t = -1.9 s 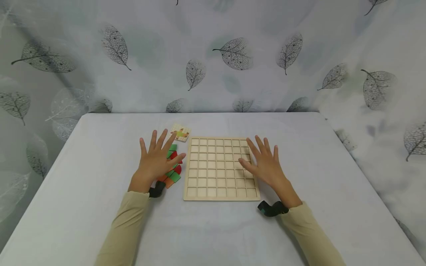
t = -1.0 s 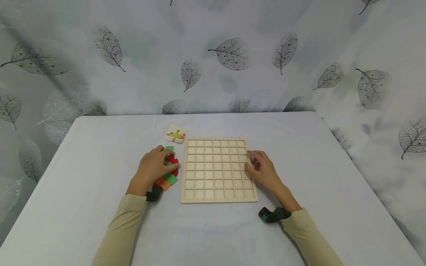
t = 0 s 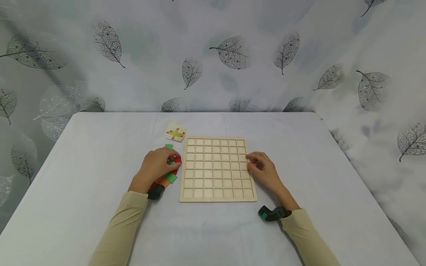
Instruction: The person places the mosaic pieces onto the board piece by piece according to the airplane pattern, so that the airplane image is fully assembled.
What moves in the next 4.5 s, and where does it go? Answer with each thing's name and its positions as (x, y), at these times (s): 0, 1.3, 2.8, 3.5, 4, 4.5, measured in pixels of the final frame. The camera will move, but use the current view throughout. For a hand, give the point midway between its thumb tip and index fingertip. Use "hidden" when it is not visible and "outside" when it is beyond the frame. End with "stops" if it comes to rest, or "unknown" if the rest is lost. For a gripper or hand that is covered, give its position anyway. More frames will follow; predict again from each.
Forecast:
red quarter-circle mosaic piece: (177, 160) (175, 161) (187, 155) (200, 155) (208, 153) (216, 152)
left hand: (181, 162) (177, 163) (190, 156) (203, 156) (212, 155) (219, 155)

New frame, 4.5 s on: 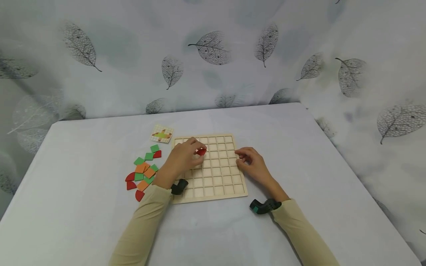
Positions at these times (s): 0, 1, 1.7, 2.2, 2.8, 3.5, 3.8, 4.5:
red quarter-circle mosaic piece: (201, 151) (214, 149) (224, 152) (228, 154) stops
left hand: (206, 153) (218, 151) (228, 155) (231, 155) (233, 155) (234, 157) (230, 156) (223, 156)

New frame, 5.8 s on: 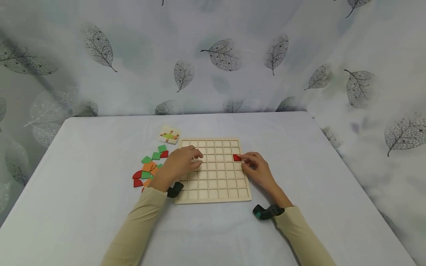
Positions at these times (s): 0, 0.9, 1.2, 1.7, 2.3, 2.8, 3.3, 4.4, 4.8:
orange square mosaic piece: (155, 171) hidden hidden hidden (156, 173) (159, 171) (168, 169) (195, 166) (203, 166)
left hand: (202, 161) (181, 163) (175, 164) (164, 170) (161, 174) (162, 173) (171, 171) (198, 167) (206, 167)

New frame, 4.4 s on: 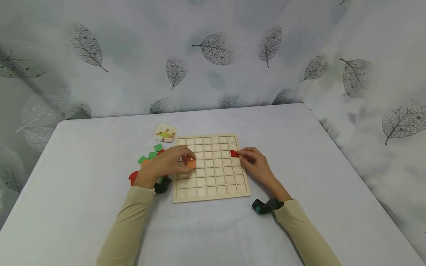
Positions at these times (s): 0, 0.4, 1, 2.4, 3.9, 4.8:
orange square mosaic piece: (191, 164) (199, 164) (211, 164) (231, 160) stops
left hand: (194, 166) (202, 165) (214, 166) (234, 161) (235, 163) (223, 160)

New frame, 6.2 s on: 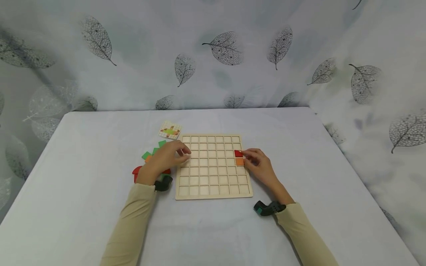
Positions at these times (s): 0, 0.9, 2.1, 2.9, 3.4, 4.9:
red quarter-circle mosaic piece: (166, 150) (166, 150) (167, 150) (168, 150) (179, 151) (213, 159)
left hand: (190, 157) (176, 151) (172, 154) (172, 152) (183, 153) (217, 161)

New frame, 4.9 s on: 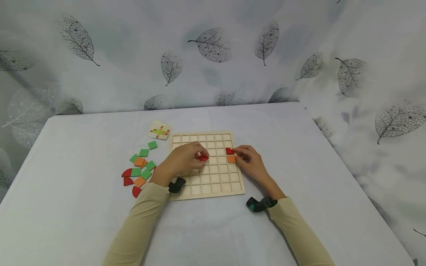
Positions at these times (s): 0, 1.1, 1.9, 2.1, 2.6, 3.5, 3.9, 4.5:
red quarter-circle mosaic piece: (203, 158) (227, 168) (230, 169) stops
left hand: (207, 160) (230, 170) (232, 168) (234, 168) (236, 171) (229, 167) (221, 165) (207, 164)

